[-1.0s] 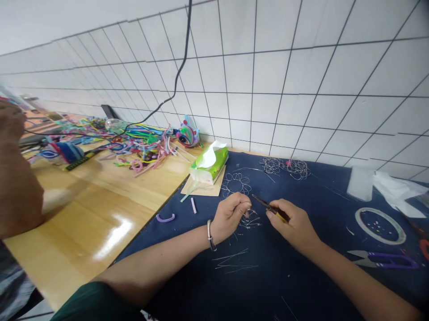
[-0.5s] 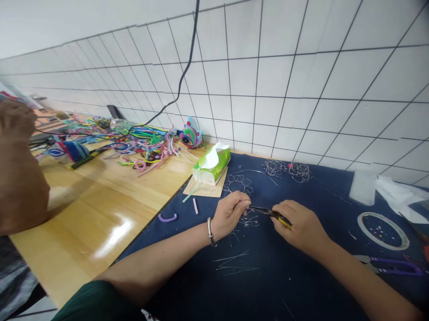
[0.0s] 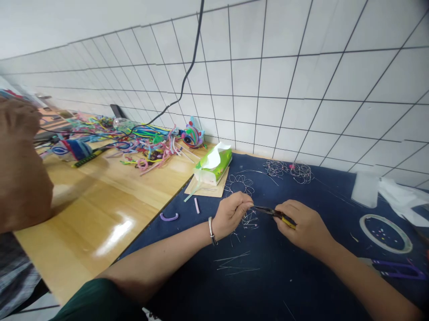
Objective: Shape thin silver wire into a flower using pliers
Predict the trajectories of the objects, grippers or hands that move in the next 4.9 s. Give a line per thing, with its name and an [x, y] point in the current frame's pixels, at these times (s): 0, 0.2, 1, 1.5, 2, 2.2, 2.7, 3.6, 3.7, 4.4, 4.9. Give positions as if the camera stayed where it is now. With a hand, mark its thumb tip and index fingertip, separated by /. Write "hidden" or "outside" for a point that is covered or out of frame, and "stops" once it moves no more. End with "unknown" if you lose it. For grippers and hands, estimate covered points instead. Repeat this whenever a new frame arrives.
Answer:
left hand: [250, 204]/[252, 206] [251, 204]/[253, 208] [250, 204]/[253, 208] [251, 205]/[254, 209] [251, 206]/[254, 210] [251, 207]/[254, 211] [251, 209]/[254, 213] [249, 207]/[250, 215] [249, 206]/[250, 213] [247, 200]/[249, 207] [249, 199]/[249, 206]

